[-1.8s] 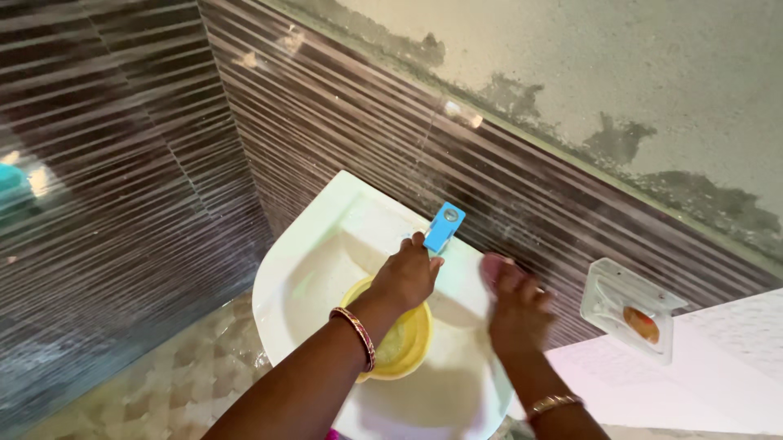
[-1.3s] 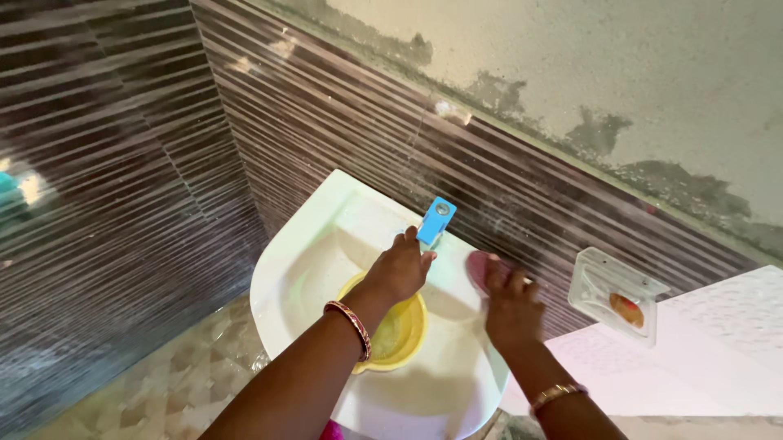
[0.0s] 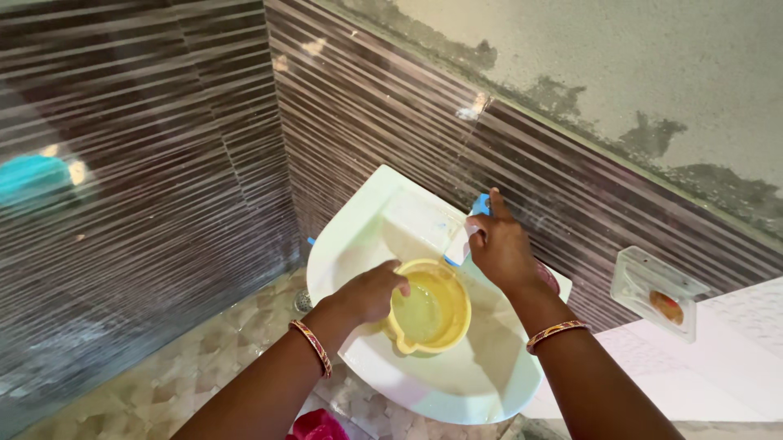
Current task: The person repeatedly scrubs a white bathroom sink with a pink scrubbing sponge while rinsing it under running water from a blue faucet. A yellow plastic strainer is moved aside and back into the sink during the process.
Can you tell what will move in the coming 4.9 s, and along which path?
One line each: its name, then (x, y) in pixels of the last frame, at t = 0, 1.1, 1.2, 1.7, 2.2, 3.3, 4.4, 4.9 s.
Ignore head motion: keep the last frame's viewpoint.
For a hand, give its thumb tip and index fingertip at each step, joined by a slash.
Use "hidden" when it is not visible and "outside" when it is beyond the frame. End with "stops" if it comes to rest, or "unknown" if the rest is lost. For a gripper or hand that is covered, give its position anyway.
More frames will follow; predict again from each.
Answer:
pink oval scrub brush: (546, 280) (508, 265) (508, 268) (513, 263) (523, 264) (496, 288) (390, 191) (406, 192)
blue faucet handle: (482, 205) (495, 216) (494, 210) (490, 208) (491, 209) (482, 210) stops
left hand: (379, 299)/(404, 294) (497, 234)/(477, 207) (508, 236)/(479, 210) (506, 235)/(463, 206) (483, 235)/(468, 201) (458, 262)/(449, 235) (396, 213)/(388, 182) (408, 220)/(410, 198)
right hand: (477, 235)/(469, 223) (505, 286)/(508, 249) (507, 292)/(511, 254) (508, 285)/(510, 254) (526, 290)/(529, 254) (506, 318)/(503, 277) (443, 210)/(450, 213) (441, 205)/(450, 211)

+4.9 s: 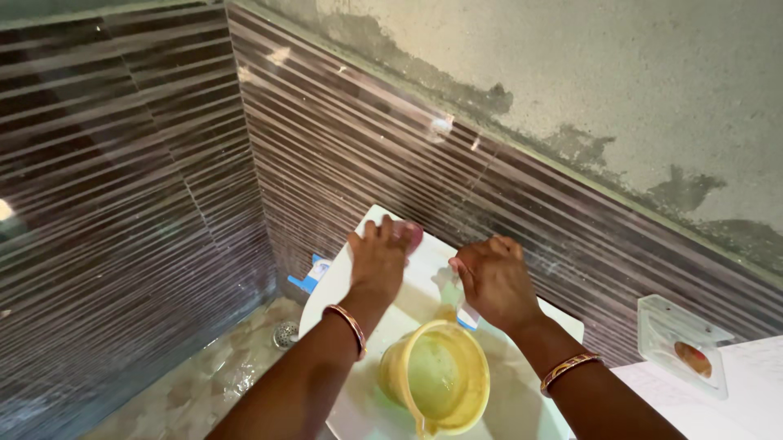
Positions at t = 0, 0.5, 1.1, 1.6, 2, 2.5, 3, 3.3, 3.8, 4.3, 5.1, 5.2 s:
pink oval scrub brush: (404, 237) (414, 264) (413, 257) (399, 244) (425, 274) (399, 251) (444, 254) (406, 238) (397, 230) (409, 235) (477, 249) (528, 269)
yellow plastic mug: (438, 378) (438, 378) (438, 378) (438, 378) (433, 374) (508, 416) (602, 321) (580, 283) (598, 306) (515, 400) (454, 371) (454, 371)
left hand: (407, 267)/(407, 242) (405, 290)/(428, 268) (408, 272)/(427, 257) (398, 271)/(408, 240) (427, 305)/(432, 266) (409, 281)/(400, 247) (443, 278)/(446, 253) (407, 266)/(409, 238) (389, 254)/(393, 224) (398, 257)/(401, 232) (492, 278)/(469, 236) (526, 311)/(509, 250)
right hand: (452, 264)/(461, 267) (451, 264)/(460, 266) (449, 266)/(460, 271) (481, 301)/(476, 288) (458, 433)/(457, 394) outside/(549, 436) (580, 357)/(628, 305) (573, 300)/(632, 267) (612, 318)/(655, 299) outside/(557, 430) (521, 331)/(524, 296) (535, 297)/(547, 261)

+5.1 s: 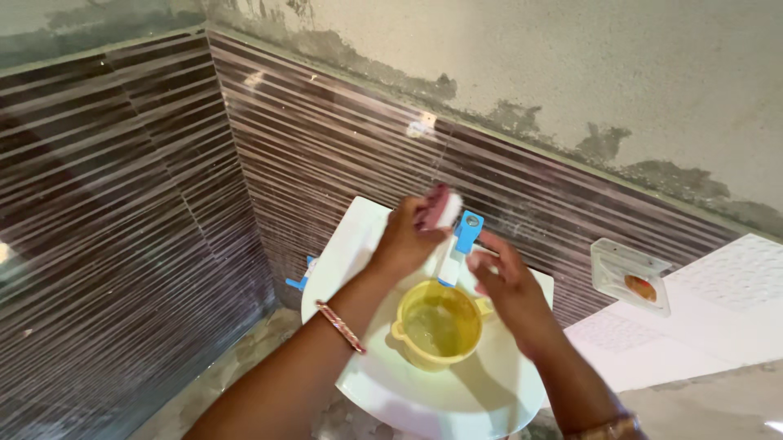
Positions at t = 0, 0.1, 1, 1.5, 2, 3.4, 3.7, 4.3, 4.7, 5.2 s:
pink oval scrub brush: (438, 209) (478, 215) (468, 259) (471, 271) (515, 281) (514, 287) (494, 275) (487, 264) (504, 279) (504, 279)
left hand: (453, 230)/(431, 200) (484, 253)/(463, 206) (459, 263)/(433, 240) (452, 250)/(435, 249) (466, 247)/(435, 252) (459, 254)/(433, 249) (458, 254)/(432, 248) (460, 256)/(433, 249) (457, 251)/(442, 246) (443, 250)/(436, 235)
right hand: (477, 261)/(479, 239) (481, 231)/(491, 207) (459, 283)/(469, 248) (472, 294)/(474, 252) (514, 296)/(516, 266) (537, 315)/(526, 278) (502, 300)/(503, 266) (491, 286)/(489, 257) (469, 276)/(458, 258) (468, 246)/(449, 240)

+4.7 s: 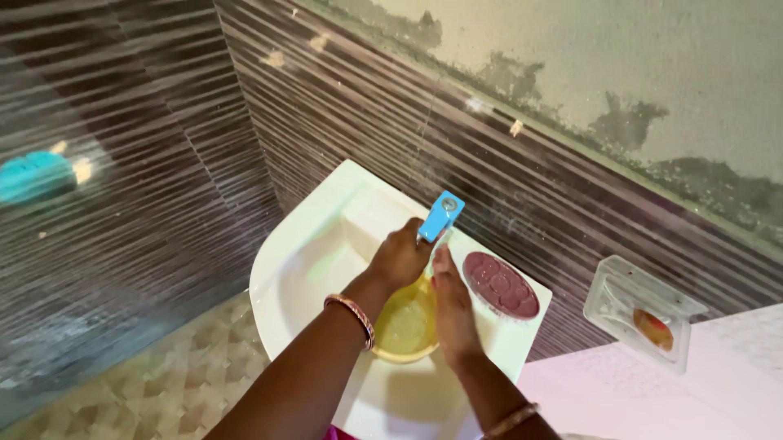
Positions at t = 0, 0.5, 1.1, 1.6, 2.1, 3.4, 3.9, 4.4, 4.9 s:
pink oval scrub brush: (500, 285) (500, 285) (500, 285) (500, 285) (500, 285) (437, 271) (484, 273) (519, 290) (506, 293)
left hand: (437, 237)/(426, 229) (425, 234)/(426, 215) (425, 233)/(419, 212) (427, 234)/(418, 212) (426, 237)/(420, 213) (417, 200)/(424, 222) (424, 243)/(415, 218) (431, 260)/(414, 212) (418, 255)/(404, 210)
right hand: (444, 269)/(442, 246) (459, 235)/(445, 224) (431, 269)/(460, 236) (426, 257)/(456, 229) (429, 284)/(444, 240) (433, 245)/(449, 227) (457, 286)/(477, 246) (493, 314)/(513, 276) (489, 320)/(499, 279)

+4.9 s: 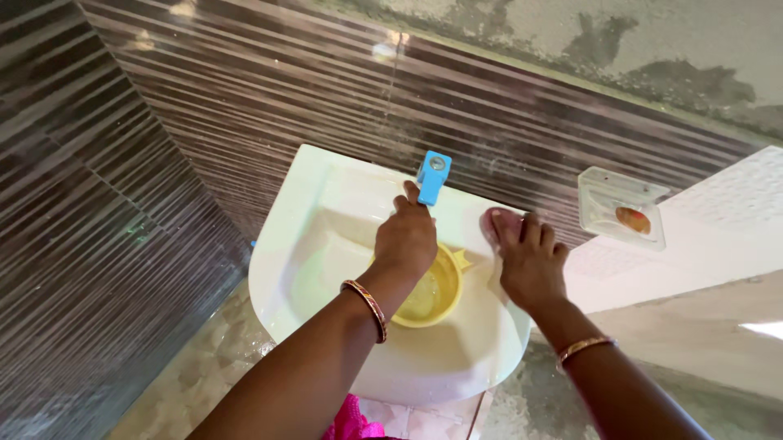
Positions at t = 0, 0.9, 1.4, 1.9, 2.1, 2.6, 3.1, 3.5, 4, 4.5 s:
pink oval scrub brush: (504, 230) (519, 241) (539, 260) (517, 311) (546, 292) (516, 351) (515, 356) (507, 325) (462, 333) hidden
left hand: (431, 221)/(403, 182) (445, 233)/(408, 182) (392, 356)/(343, 290) (386, 420)/(366, 327) (383, 428)/(368, 333) (384, 427)/(366, 335) (388, 427)/(368, 338) (388, 411)/(363, 333) (392, 279)/(378, 272) (433, 292)/(426, 274)
right hand: (505, 258)/(504, 219) (523, 269)/(517, 228) (529, 290)/(525, 248) (521, 329)/(502, 292) (535, 324)/(527, 277) (520, 372)/(500, 329) (523, 374)/(499, 337) (512, 343)/(491, 305) (488, 356)/(461, 321) (437, 343)/(450, 336)

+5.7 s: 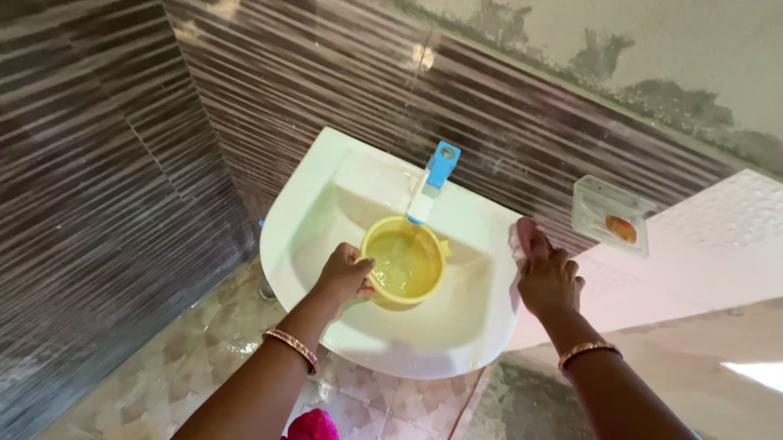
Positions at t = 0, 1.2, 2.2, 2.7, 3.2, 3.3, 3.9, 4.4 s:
pink oval scrub brush: (529, 241) (474, 216) (467, 204) (490, 205) (508, 216) (488, 227) (501, 249) (478, 303)
yellow plastic mug: (403, 262) (393, 257) (388, 252) (388, 248) (390, 252) (389, 255) (389, 254) (392, 260)
left hand: (375, 260)/(364, 260) (347, 262)/(336, 259) stops
right hand: (522, 265)/(540, 235) (463, 242)/(486, 212) (454, 223)/(463, 193) (471, 221)/(479, 188) (492, 236)/(503, 202) (483, 250)/(486, 218) (494, 278)/(496, 239) (478, 327)/(465, 282)

